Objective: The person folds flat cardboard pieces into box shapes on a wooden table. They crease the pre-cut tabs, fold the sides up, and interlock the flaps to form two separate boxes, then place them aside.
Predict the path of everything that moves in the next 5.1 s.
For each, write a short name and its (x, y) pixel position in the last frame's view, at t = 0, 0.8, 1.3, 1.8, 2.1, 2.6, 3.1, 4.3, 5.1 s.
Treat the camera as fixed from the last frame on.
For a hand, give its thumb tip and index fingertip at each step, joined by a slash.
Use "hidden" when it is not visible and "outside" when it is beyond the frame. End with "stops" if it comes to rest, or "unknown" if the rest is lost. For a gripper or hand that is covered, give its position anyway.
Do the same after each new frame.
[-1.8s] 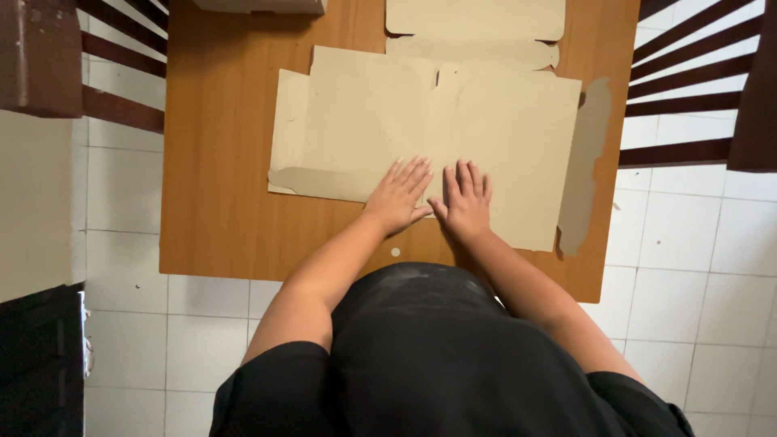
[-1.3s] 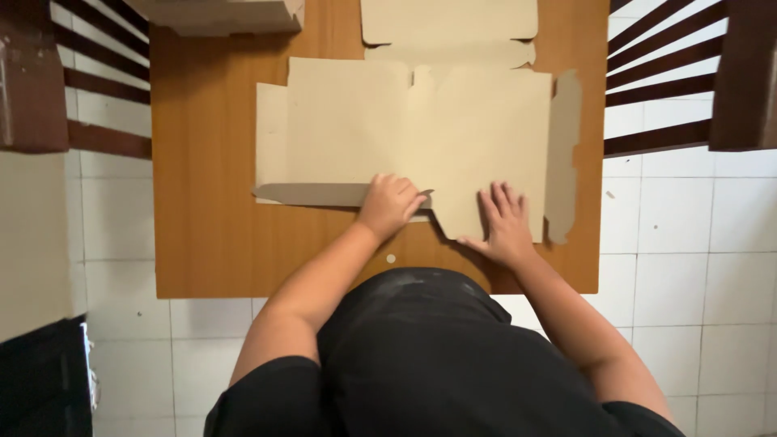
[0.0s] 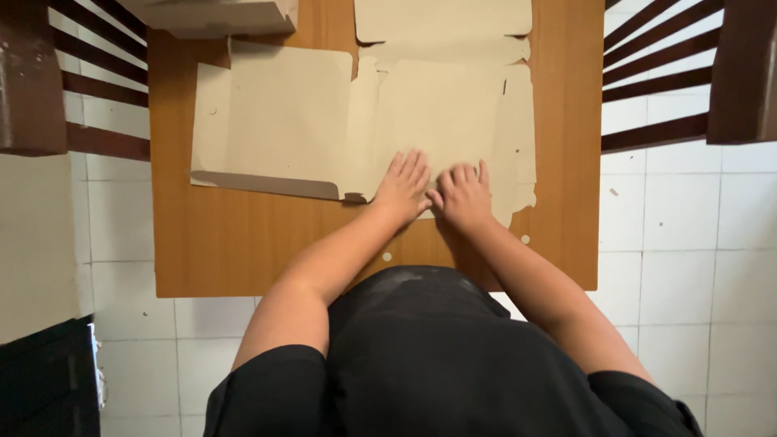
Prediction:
brown cardboard box blank: (364, 127) (351, 131) (341, 137) (346, 142) (362, 137) (482, 174) (562, 157) (480, 136) (479, 139)
left hand: (430, 202)/(422, 172) (427, 185)/(410, 187) (416, 183)/(400, 189) (418, 185)/(403, 190) (438, 185)/(414, 191) (507, 267)/(472, 253) (521, 263)/(492, 238) (353, 196)/(361, 186) (337, 193)/(342, 179)
right hand: (430, 192)/(447, 177) (481, 232)/(489, 204) (475, 201)/(483, 182) (494, 190)/(498, 172) (523, 187)/(540, 167) (613, 141)/(622, 123) (725, 123)/(717, 112) (434, 210)/(426, 197) (414, 216)/(409, 185)

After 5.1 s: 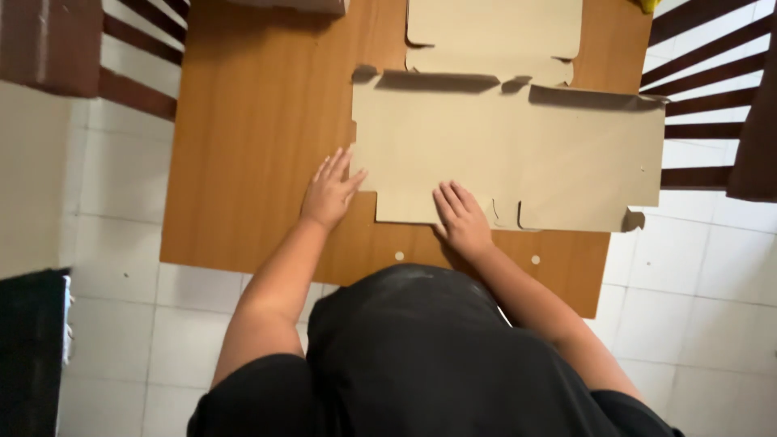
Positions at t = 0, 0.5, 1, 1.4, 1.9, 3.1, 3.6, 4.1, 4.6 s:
brown cardboard box blank: (507, 152) (495, 156) (495, 156) (501, 158) (460, 151) (446, 147) (415, 132) stops
left hand: (357, 184)/(365, 171) (407, 221)/(406, 195) (420, 179)/(404, 162) (414, 187)/(411, 156) (408, 177)/(389, 176) (438, 193)/(429, 187) (430, 223)/(435, 206) (475, 202)/(475, 172) (466, 203)/(464, 181)
right hand: (432, 218)/(433, 187) (449, 216)/(443, 194) (430, 180)/(440, 169) (459, 189)/(463, 172) (457, 232)/(460, 198) (480, 266)/(507, 217) (504, 243)/(505, 231) (476, 199)/(493, 200) (519, 223)/(532, 220)

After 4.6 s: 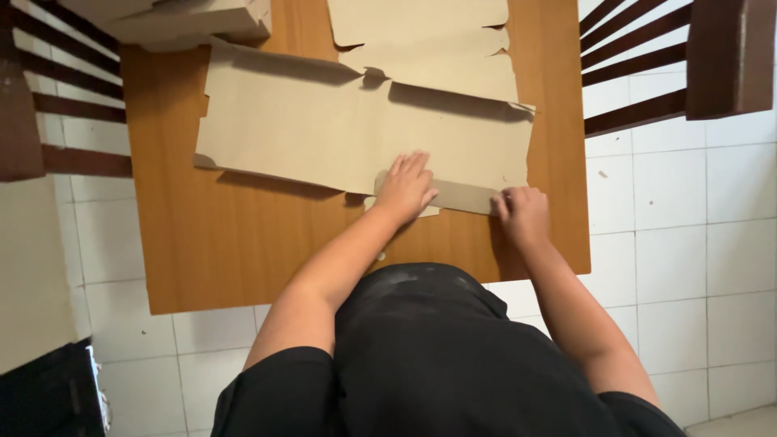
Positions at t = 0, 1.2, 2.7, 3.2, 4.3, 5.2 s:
brown cardboard box blank: (367, 134) (368, 139) (431, 133) (499, 128) (398, 159) (386, 126)
left hand: (437, 194)/(430, 172) (347, 193)/(349, 199) (414, 189)/(398, 180) (405, 196)/(403, 181) (437, 107)/(448, 91) (460, 139)/(448, 155)
right hand: (494, 202)/(506, 197) (424, 206)/(423, 203) (440, 204)/(438, 206) (431, 208)/(429, 202) (538, 120)/(532, 113) (535, 169)/(539, 167)

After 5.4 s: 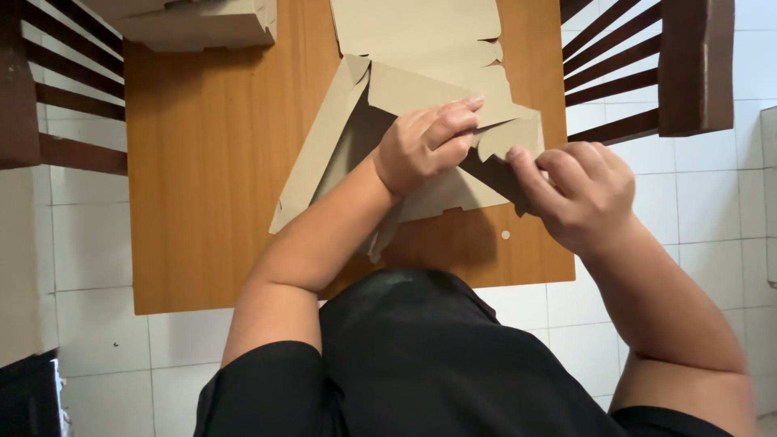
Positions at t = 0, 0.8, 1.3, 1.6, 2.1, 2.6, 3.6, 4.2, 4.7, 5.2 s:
brown cardboard box blank: (395, 115) (423, 131) (422, 95) (411, 108) (406, 117) (409, 114) (423, 127) (430, 130) (421, 135) (421, 135)
left hand: (472, 127)/(463, 141) (449, 73)/(442, 76) (453, 186)/(464, 174) (461, 176)/(467, 170) (471, 174)/(479, 177) (469, 181)/(472, 182) (482, 115)/(481, 118) (430, 189)/(427, 191) (450, 186)/(445, 187) (457, 190)/(449, 197)
right hand: (522, 160)/(513, 148) (519, 180)/(574, 104) (559, 133)/(550, 103) (504, 184)/(512, 145) (516, 169)/(518, 168) (510, 170)/(514, 174) (438, 193)/(452, 162) (477, 168)/(470, 169) (481, 166)/(473, 173) (483, 169)/(474, 180)

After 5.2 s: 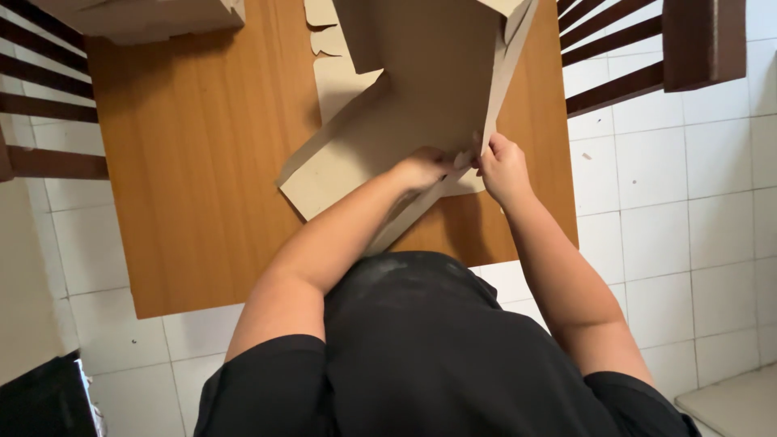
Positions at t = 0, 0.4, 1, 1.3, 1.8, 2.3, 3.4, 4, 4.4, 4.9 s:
brown cardboard box blank: (413, 109) (411, 112) (352, 138) (351, 156) (342, 147) (396, 118) (398, 172) (370, 186) (370, 192) (365, 197)
left hand: (456, 166)/(448, 173) (450, 169)/(447, 170) (428, 164)/(427, 165) (420, 175)/(415, 173) (404, 193)/(395, 189) (341, 218)/(334, 203) (426, 210)/(406, 217) (438, 230)/(437, 241) (427, 239)/(415, 249) (438, 241)/(434, 253)
right hand: (480, 142)/(472, 154) (476, 153)/(471, 161) (451, 148)/(448, 131) (456, 147)/(447, 126) (447, 153)/(442, 130) (476, 120)/(476, 124) (480, 207)/(482, 218) (475, 221)/(489, 219) (467, 224)/(480, 227) (469, 233)/(483, 236)

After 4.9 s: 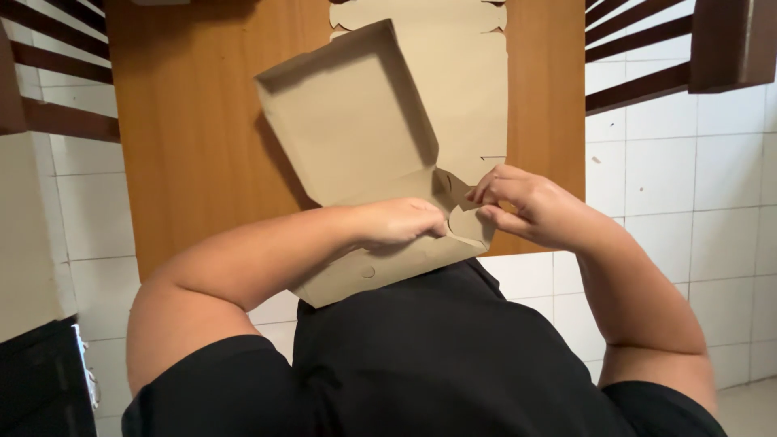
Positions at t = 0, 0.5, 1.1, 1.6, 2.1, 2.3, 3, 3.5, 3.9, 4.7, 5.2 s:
brown cardboard box blank: (376, 176) (371, 170) (438, 157) (441, 157) (431, 138) (438, 146) (441, 153) (439, 161) (432, 162) (433, 145) (451, 214)
left hand: (445, 226)/(440, 239) (426, 237)/(418, 240) (371, 227)/(376, 215) (389, 204)/(386, 207) (397, 187)/(381, 187) (393, 194)/(376, 192) (402, 222)/(384, 223) (406, 234)/(390, 230) (397, 220)/(385, 220) (363, 116)/(346, 109) (341, 203)/(366, 158)
right hand: (480, 217)/(493, 221) (454, 237)/(460, 235) (538, 183)/(532, 163) (450, 197)/(459, 209) (443, 185)/(459, 201) (444, 206)/(461, 221) (435, 237)/(441, 255) (434, 235)/(440, 246) (431, 225)/(438, 226) (479, 131)/(489, 128) (509, 196)/(521, 138)

